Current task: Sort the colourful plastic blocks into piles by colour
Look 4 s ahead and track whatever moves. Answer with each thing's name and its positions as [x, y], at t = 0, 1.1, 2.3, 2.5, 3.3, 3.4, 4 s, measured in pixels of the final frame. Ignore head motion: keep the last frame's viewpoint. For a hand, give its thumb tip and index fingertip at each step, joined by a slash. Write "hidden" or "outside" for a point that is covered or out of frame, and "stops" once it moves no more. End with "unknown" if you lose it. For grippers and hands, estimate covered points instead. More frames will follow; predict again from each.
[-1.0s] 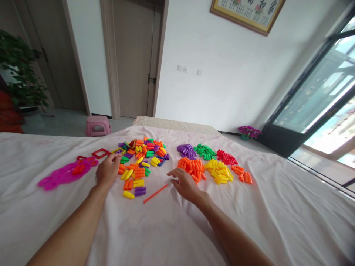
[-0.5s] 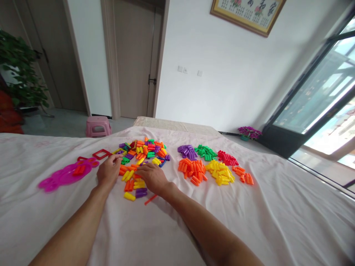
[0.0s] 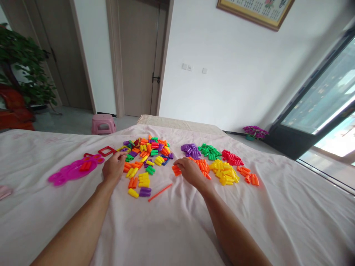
red plastic block: [85, 166] [85, 166] [95, 158] [123, 165] stops
left hand: [124, 156]/[126, 154] [131, 162]/[131, 156] [102, 161]/[100, 160] unknown
right hand: [180, 165]/[173, 165] [167, 179]/[164, 182] stops

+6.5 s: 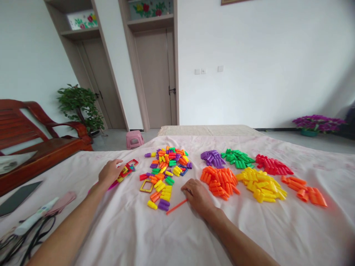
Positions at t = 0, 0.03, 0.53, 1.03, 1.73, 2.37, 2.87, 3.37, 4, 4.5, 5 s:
yellow square frame: [147, 187] [147, 187] [146, 188] [123, 172] [119, 180] stops
blue square frame: [184, 171] [184, 171] [184, 171] [184, 171] [170, 165] [157, 160] [138, 165] [121, 169] stops

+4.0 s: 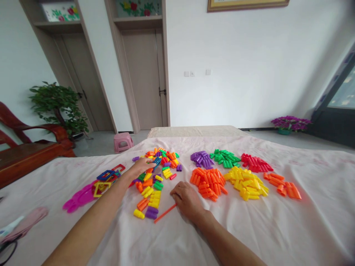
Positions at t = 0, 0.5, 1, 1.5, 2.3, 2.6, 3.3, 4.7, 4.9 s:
thin orange stick: [165, 214] [165, 214] [165, 214] [165, 214] [118, 180] [113, 185] [99, 199] stops
pair of purple blocks: [151, 213] [151, 213] [151, 213] [160, 185] [158, 190] [158, 190] [158, 190] [191, 159] [191, 159]
right hand: [174, 194]/[170, 196] [174, 194]/[170, 196] [174, 194]/[169, 196] [174, 194]/[170, 195] [177, 191]/[172, 191] [177, 192]/[172, 192] [167, 199]/[161, 191] [193, 156]/[190, 156] [192, 157]/[189, 157]

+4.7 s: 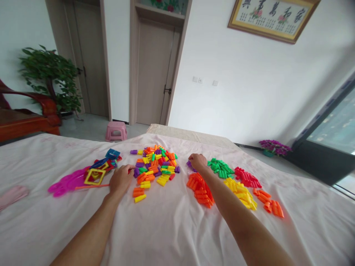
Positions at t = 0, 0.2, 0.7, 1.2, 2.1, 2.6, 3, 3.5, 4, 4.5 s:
purple plastic block: [177, 169] [177, 169] [177, 169] [198, 160] hidden hidden hidden hidden hidden hidden
red plastic block: [171, 177] [171, 177] [171, 177] [171, 177] [171, 177] [180, 177] [233, 169] [242, 175] [240, 173] hidden
right hand: [193, 160]/[190, 160] [192, 161]/[189, 160] [175, 171]/[176, 167] [197, 160]/[195, 159] [185, 171]/[181, 169] [180, 178]/[178, 176] [233, 169]/[230, 167] [243, 177]/[240, 177] [242, 175]/[237, 172] [180, 177]/[174, 170]

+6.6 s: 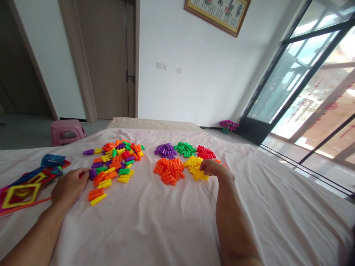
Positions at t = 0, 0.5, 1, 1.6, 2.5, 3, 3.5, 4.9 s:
yellow plastic block: [129, 173] [129, 173] [129, 173] [129, 172] [155, 171] [185, 171] [209, 172] hidden
pair of yellow blocks: [124, 179] [124, 179] [124, 179] [124, 177] [141, 184] stops
right hand: [208, 174]/[200, 171] [204, 169]/[198, 167] [169, 166]/[165, 169] [120, 184]/[127, 166] [150, 171]/[147, 171] unknown

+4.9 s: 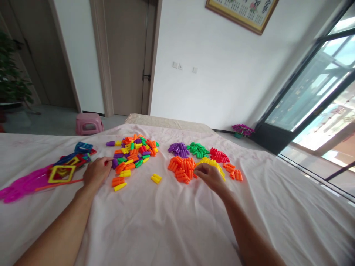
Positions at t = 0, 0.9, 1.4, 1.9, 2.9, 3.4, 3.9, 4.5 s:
pair of yellow blocks: [156, 178] [183, 163] [215, 167] [216, 167] hidden hidden hidden hidden
pair of yellow blocks: [125, 174] [125, 174] [125, 174] [125, 174] [127, 172] [141, 177] [141, 179] [217, 167]
right hand: [195, 172]/[195, 173] [182, 165]/[180, 159] [215, 167]/[216, 164] [213, 166]/[214, 164] [131, 176]/[129, 173] [147, 177]/[145, 171] [145, 184]/[144, 176] [214, 168]/[215, 162]

